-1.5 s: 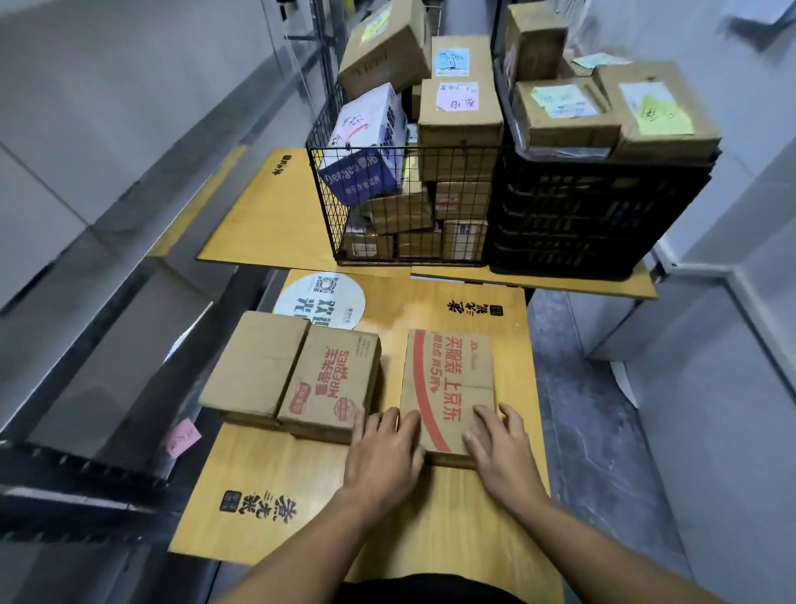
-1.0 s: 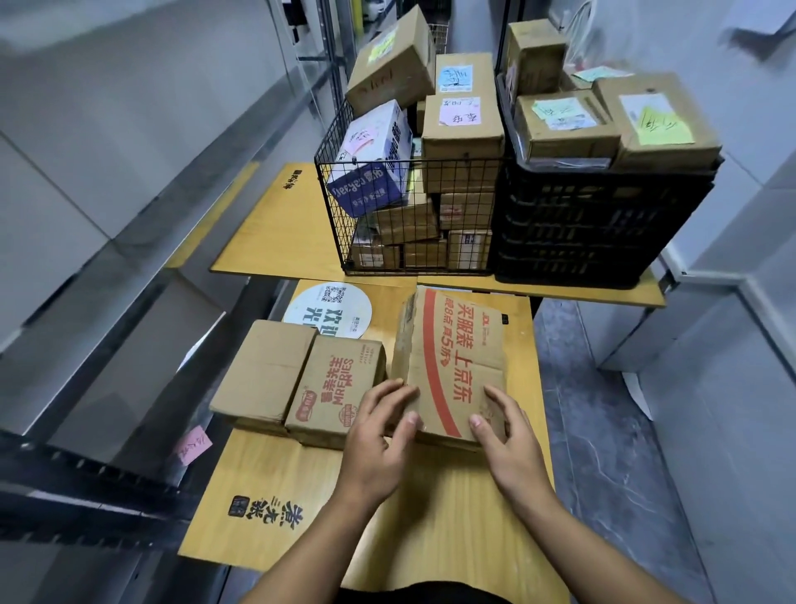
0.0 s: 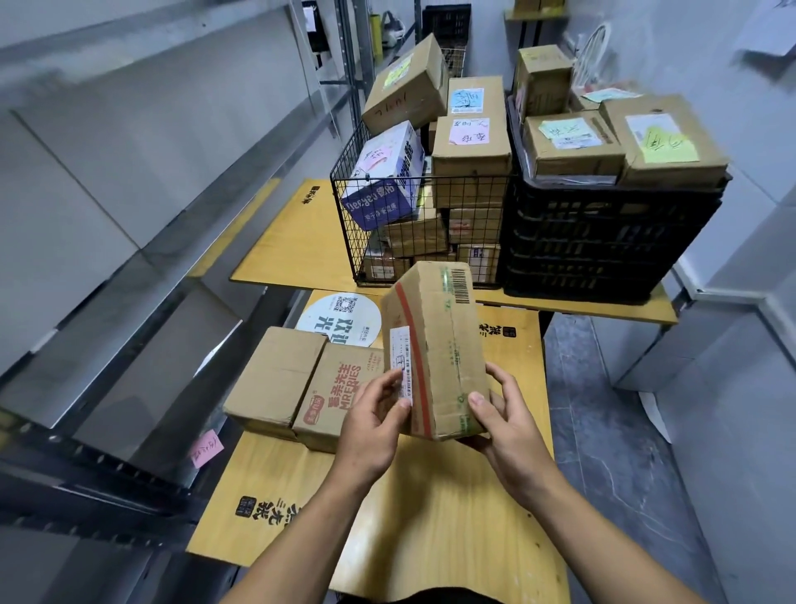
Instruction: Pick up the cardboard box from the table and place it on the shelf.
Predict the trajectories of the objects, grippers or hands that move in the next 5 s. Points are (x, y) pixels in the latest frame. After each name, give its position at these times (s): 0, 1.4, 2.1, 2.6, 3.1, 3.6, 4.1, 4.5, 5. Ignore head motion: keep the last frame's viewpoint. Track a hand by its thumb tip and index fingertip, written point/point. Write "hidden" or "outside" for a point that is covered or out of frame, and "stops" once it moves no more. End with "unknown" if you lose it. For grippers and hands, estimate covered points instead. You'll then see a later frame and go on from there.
cardboard box with red stripe: (433, 350) (198, 378) hidden hidden hidden hidden hidden hidden hidden
left hand: (405, 398)/(405, 369) (192, 447)/(150, 408) unknown
right hand: (470, 396)/(476, 363) (266, 417)/(264, 362) outside unknown

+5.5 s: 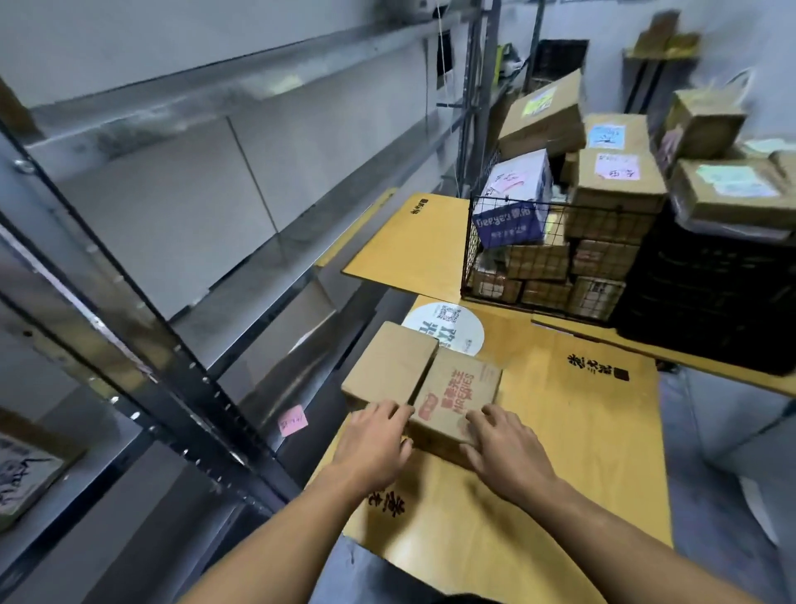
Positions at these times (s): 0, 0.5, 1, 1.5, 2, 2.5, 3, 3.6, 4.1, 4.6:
small cardboard box with red lettering: (455, 399) (464, 393) (478, 404) (485, 373) (466, 377) (375, 408) outside hidden hidden hidden
left hand: (414, 433)/(413, 401) (435, 427)/(432, 390) (451, 421)/(452, 396) (458, 402)/(437, 372) (461, 422)/(437, 378) (377, 465)/(343, 415) outside unknown
right hand: (461, 441)/(467, 415) (471, 434)/(476, 405) (501, 418)/(502, 411) (519, 417)/(514, 390) (485, 413)/(492, 378) (392, 449)/(407, 388) outside unknown

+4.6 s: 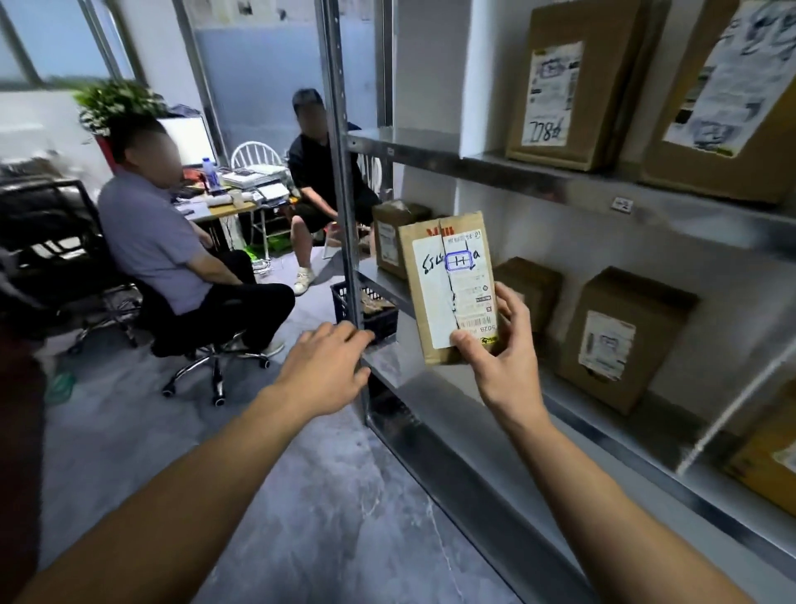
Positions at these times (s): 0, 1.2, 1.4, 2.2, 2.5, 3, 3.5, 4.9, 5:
small cardboard box with red lettering: (450, 288) (359, 77) (365, 81) (362, 89) (361, 88) (354, 88) hidden hidden hidden
left hand: (370, 365)/(373, 327) (353, 156)/(355, 140) (346, 146)/(353, 128) (338, 144)/(348, 126) (335, 143)/(345, 127) (366, 181)/(382, 164) (481, 328)/(520, 315) unknown
right hand: (456, 330)/(494, 280) (380, 103)/(398, 77) (381, 108)/(400, 79) (378, 108)/(396, 74) (376, 108)/(396, 76) (392, 162)/(409, 148) (498, 396)/(543, 407) unknown

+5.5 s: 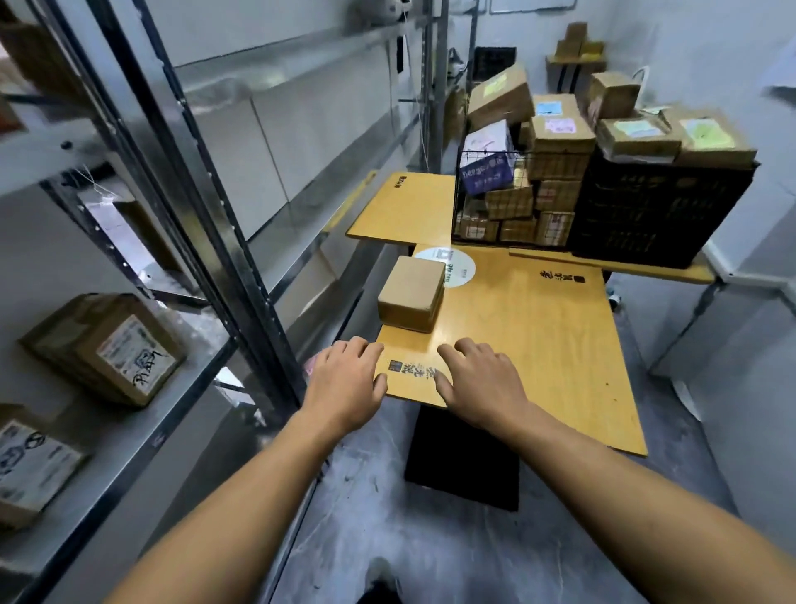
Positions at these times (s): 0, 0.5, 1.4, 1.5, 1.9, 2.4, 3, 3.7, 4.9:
plain cardboard box with white and blue label: (412, 293) (412, 293) (434, 278) (443, 273) (454, 259) (467, 253) (435, 252) (424, 262) (276, 478)
left hand: (385, 370)/(381, 344) (393, 283)/(392, 271) (416, 279)/(407, 263) (414, 277)/(408, 259) (439, 275)/(437, 259) (443, 273)/(440, 256) (431, 278)/(408, 263) (392, 299)/(372, 273) outside
right hand: (436, 372)/(443, 354) (421, 294)/(429, 284) (446, 287)/(451, 279) (459, 284)/(464, 274) (477, 277)/(473, 264) (489, 265)/(491, 256) (469, 260)/(464, 247) (454, 298)/(463, 267) (372, 523)/(362, 433)

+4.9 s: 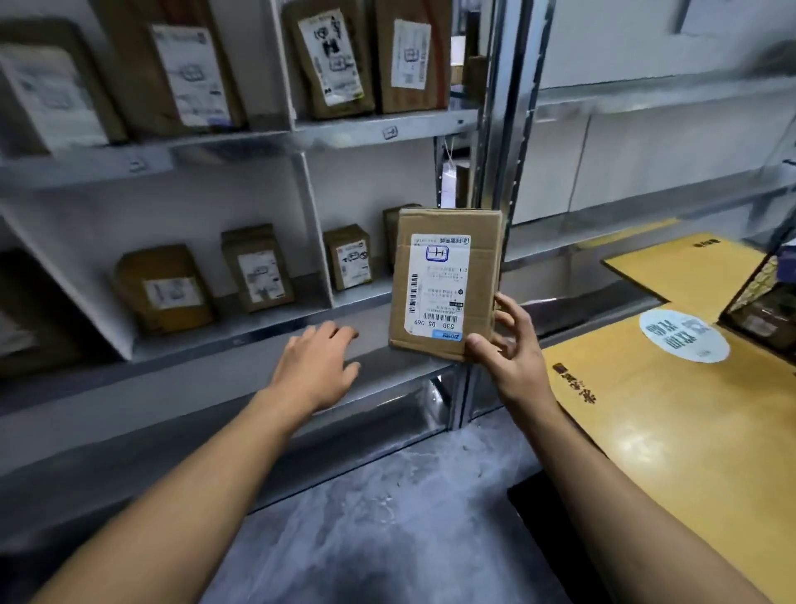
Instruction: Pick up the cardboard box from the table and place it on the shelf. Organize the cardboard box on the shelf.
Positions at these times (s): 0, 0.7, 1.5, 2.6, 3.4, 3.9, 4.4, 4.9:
plain cardboard box with white and blue label: (446, 283) outside outside outside outside outside stops
left hand: (362, 357)/(357, 324) outside outside outside outside outside outside outside
right hand: (468, 338)/(492, 294) outside outside outside outside outside outside outside

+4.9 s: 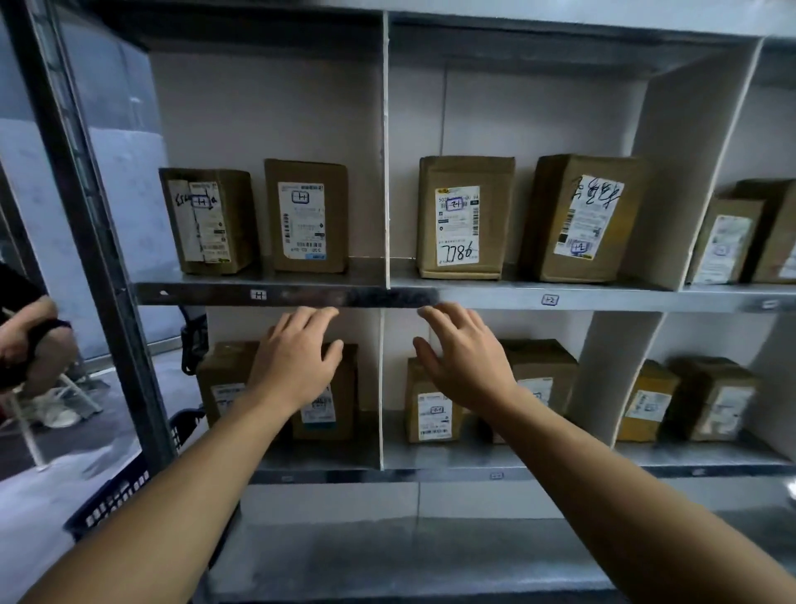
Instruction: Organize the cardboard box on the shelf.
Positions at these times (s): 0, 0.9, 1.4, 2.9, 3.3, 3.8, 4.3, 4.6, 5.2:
left hand: (339, 337)/(334, 305) (169, 204)/(157, 171) (179, 183)/(163, 151) (292, 181)/(290, 143) (292, 186)/(288, 152) (299, 188)/(292, 153) (304, 188)/(301, 152) (291, 187)/(282, 150) (408, 202)/(408, 159)
right hand: (413, 340)/(421, 306) (224, 201)/(234, 164) (206, 180)/(214, 152) (317, 186)/(323, 153) (319, 193)/(323, 161) (328, 193)/(331, 158) (330, 193)/(335, 158) (326, 204)/(335, 173) (471, 217)/(479, 182)

